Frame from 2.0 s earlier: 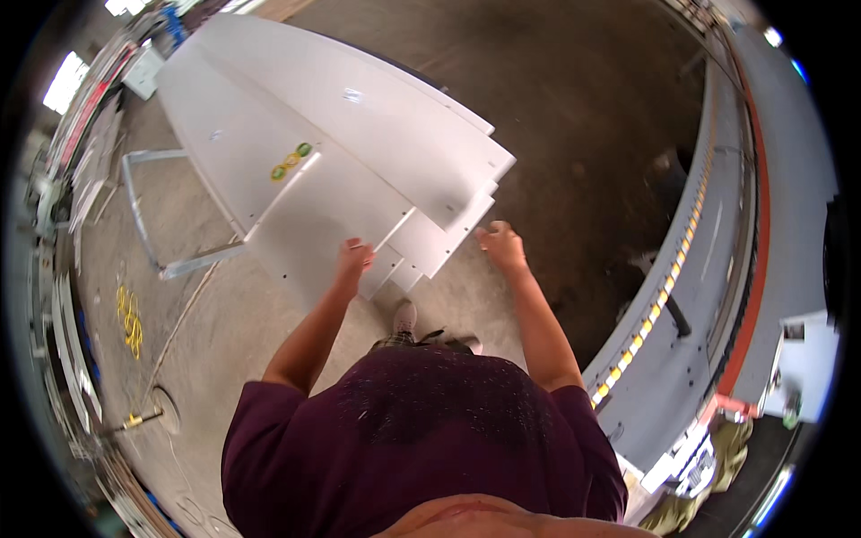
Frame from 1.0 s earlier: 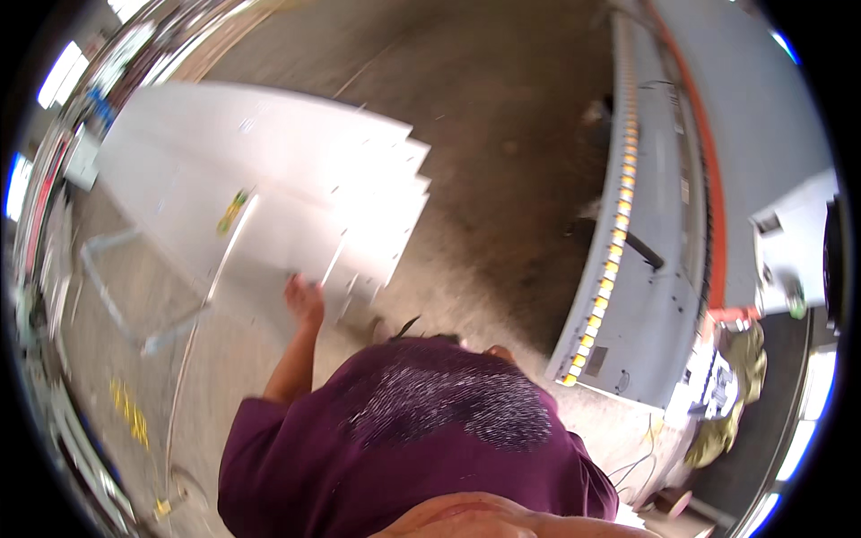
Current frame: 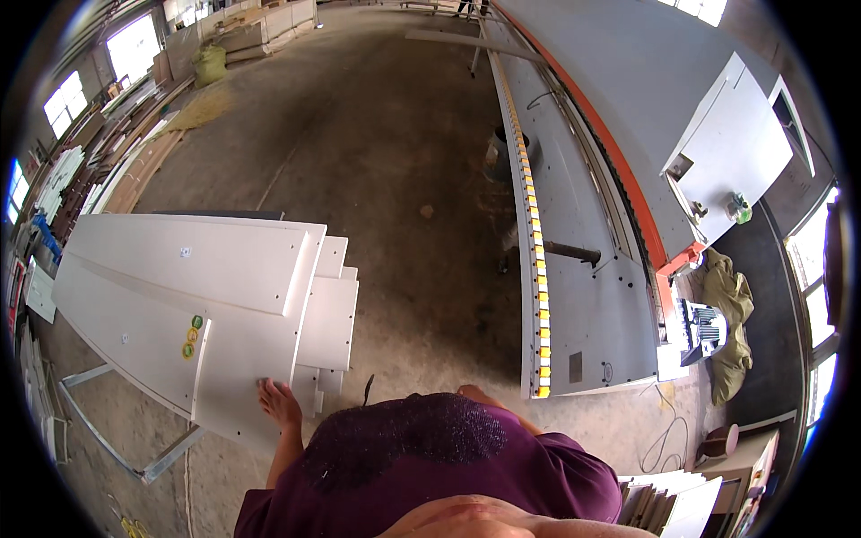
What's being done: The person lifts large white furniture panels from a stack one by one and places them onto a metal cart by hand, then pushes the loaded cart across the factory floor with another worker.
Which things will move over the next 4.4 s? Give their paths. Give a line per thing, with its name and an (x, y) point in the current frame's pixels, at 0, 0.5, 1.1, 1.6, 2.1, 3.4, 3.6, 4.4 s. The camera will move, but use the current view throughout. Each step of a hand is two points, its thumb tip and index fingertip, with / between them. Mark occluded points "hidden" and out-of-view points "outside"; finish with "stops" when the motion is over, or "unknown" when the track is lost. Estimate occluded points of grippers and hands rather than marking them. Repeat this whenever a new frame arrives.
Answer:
metal cart loaded with white panels: (168, 327) (168, 327) (168, 327) (168, 327) (168, 327) (68, 405) (71, 405) (79, 410)
left hand: (282, 389)/(268, 382) (282, 388)/(268, 382) (286, 389)/(272, 384) (289, 387)/(272, 383) (271, 485)/(257, 479) (86, 426)/(84, 418) (85, 410)/(86, 407) (80, 388)/(82, 390)
right hand: (449, 397)/(456, 398) (449, 401)/(458, 402) (448, 401)/(455, 400) (448, 404)/(453, 402) (363, 464)/(367, 462) (134, 458)/(153, 469) (143, 454)/(160, 470) (127, 456)/(140, 469)

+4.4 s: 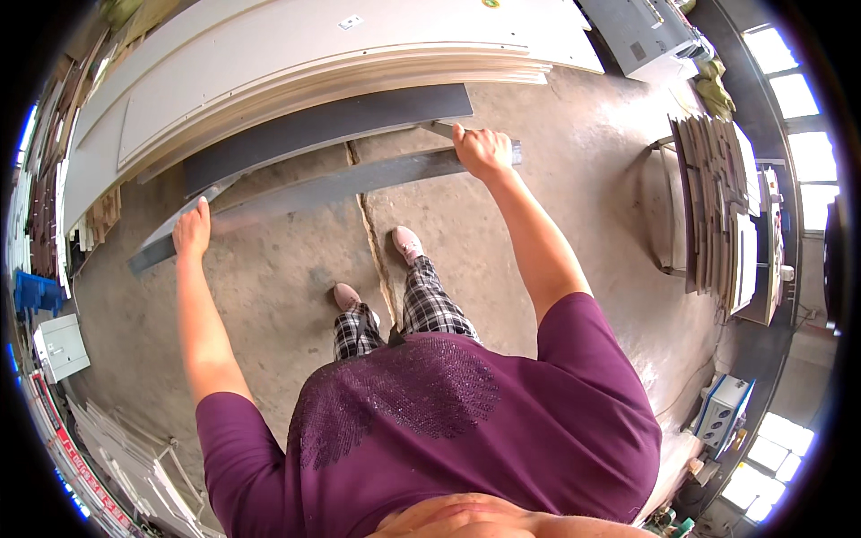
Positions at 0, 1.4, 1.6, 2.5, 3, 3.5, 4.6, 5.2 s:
metal cart loaded with white panels: (316, 101) (348, 123) (367, 103) (378, 96) (410, 63) stops
shorter white grooved panel: outside outside outside outside outside outside (634, 9) (620, 10)
left hand: (204, 199)/(200, 219) (231, 333)/(220, 338) (300, 317)/(287, 354) (499, 233)/(493, 268) (610, 8)/(597, 10) outside (601, 46)/(594, 45) (623, 61)/(608, 68)
right hand: (457, 128)/(471, 150) (525, 229)/(533, 237) (604, 221)/(591, 207) (665, 145)/(666, 151) (662, 96)/(662, 102) (674, 25)/(678, 23) (655, 9)/(650, 14) (626, 8)/(618, 11)

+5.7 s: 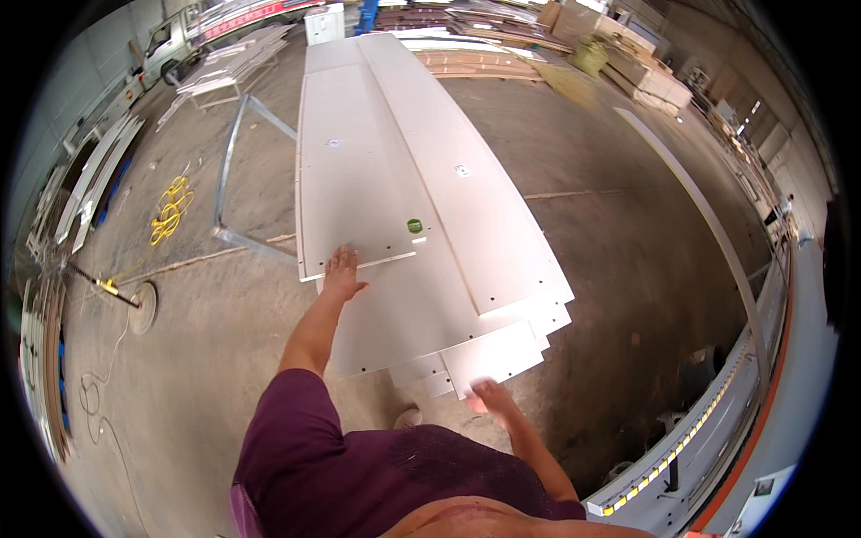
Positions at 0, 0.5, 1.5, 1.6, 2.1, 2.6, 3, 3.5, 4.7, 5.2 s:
long white panel with a round sticker: (720, 226) (720, 226) (720, 226) (720, 226) (720, 226) (720, 226) (720, 226) (677, 338) (541, 325) (551, 337)
left hand: (361, 281)/(351, 249) (349, 258)/(355, 234) (449, 402)/(459, 391) (447, 404)/(457, 394) (443, 394)/(451, 384) (488, 386)/(488, 386) (559, 342)/(554, 351) (621, 290)/(602, 300) (505, 274)/(506, 282) (546, 405)/(543, 412)
right hand: (474, 388)/(472, 392) (493, 496)/(495, 502) (477, 482)/(475, 486) (470, 481)/(470, 484) (473, 482)/(471, 480) (474, 491)/(475, 490) (528, 520)/(523, 525) (673, 497)/(675, 501) (612, 517)/(626, 526) (622, 516)/(634, 526)

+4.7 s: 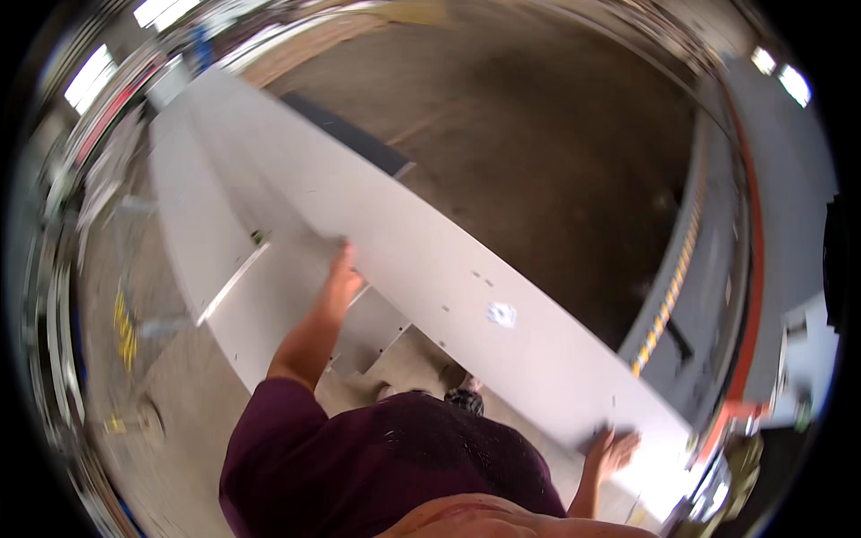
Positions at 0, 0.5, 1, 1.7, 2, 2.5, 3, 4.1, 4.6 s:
long white panel with a round sticker: (424, 262) (431, 281) (425, 278) (310, 189) (290, 169) stops
left hand: (346, 238)/(360, 242) (441, 352)/(446, 358) (446, 346)/(451, 343) (343, 327)/(353, 325) (370, 383)/(372, 382) (412, 395)/(411, 398) (449, 404)/(446, 401) (483, 339)/(482, 343) (493, 362)/(493, 366)
right hand: (611, 431)/(636, 434) (622, 428)/(645, 431) (658, 464)/(648, 469) (460, 343)/(453, 344) (433, 352)/(430, 353) (492, 450)/(495, 450) (500, 473)/(502, 471) (526, 417)/(522, 421) (550, 452)/(540, 457)

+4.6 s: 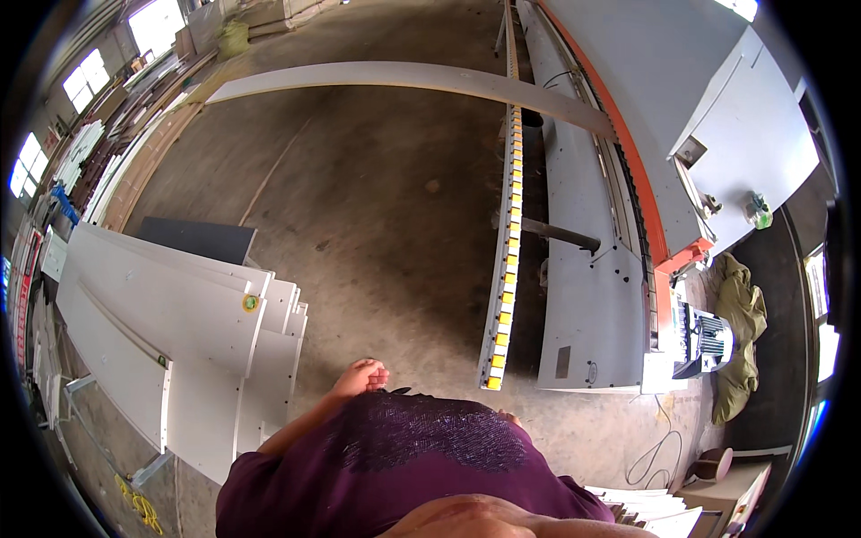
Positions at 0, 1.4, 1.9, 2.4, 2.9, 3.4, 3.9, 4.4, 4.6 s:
long white panel with green label and two round stickers: (424, 77) (424, 77) (424, 77) (388, 201) (423, 269) (350, 305) (284, 259) (297, 191) (302, 169)
left hand: (377, 363)/(382, 367) (303, 249)/(312, 252) (308, 194)/(316, 209) (324, 201)/(325, 200) (266, 251)/(276, 252) (195, 317)/(189, 303) (201, 263)/(219, 263) (239, 240)/(255, 240) (246, 242)/(260, 247)
right hand: (502, 410)/(498, 418) (526, 412)/(504, 424) (573, 410)/(554, 412) (608, 272)/(624, 264) (580, 307)/(608, 304) (612, 348)/(620, 361) (652, 319)/(647, 332) (727, 220)/(725, 245) (698, 170)/(702, 197)

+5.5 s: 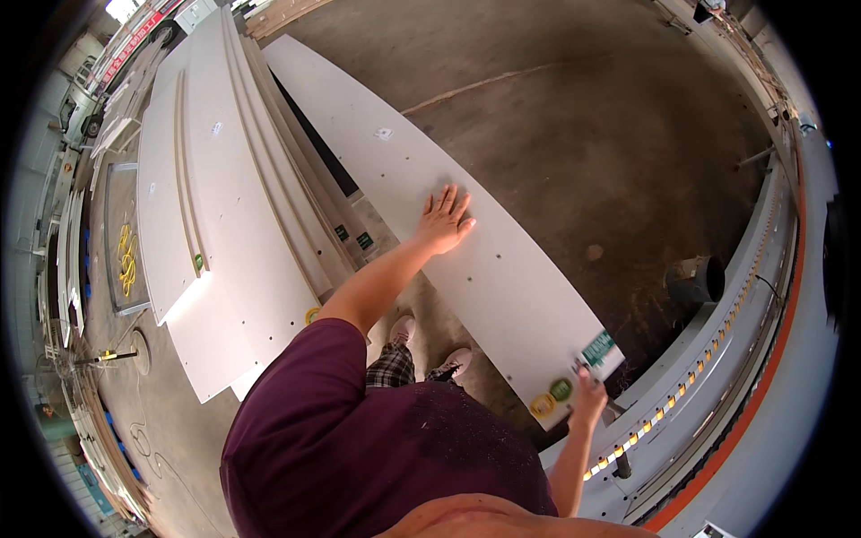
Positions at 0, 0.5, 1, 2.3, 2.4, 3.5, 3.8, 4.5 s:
long white panel with green label and two round stickers: (424, 188) (389, 147) (367, 161) (302, 179) stops
left hand: (475, 224)/(470, 196) (301, 251)/(289, 230) (284, 269)/(270, 250) (292, 256)/(277, 242) (301, 254)/(285, 239) (303, 265)/(289, 245) (302, 264)/(288, 244) unknown
right hand: (583, 370)/(585, 378) (478, 282)/(483, 282) (435, 288)/(439, 289) (441, 412)/(444, 411) (443, 414)/(446, 413) (442, 418)/(441, 424) stops

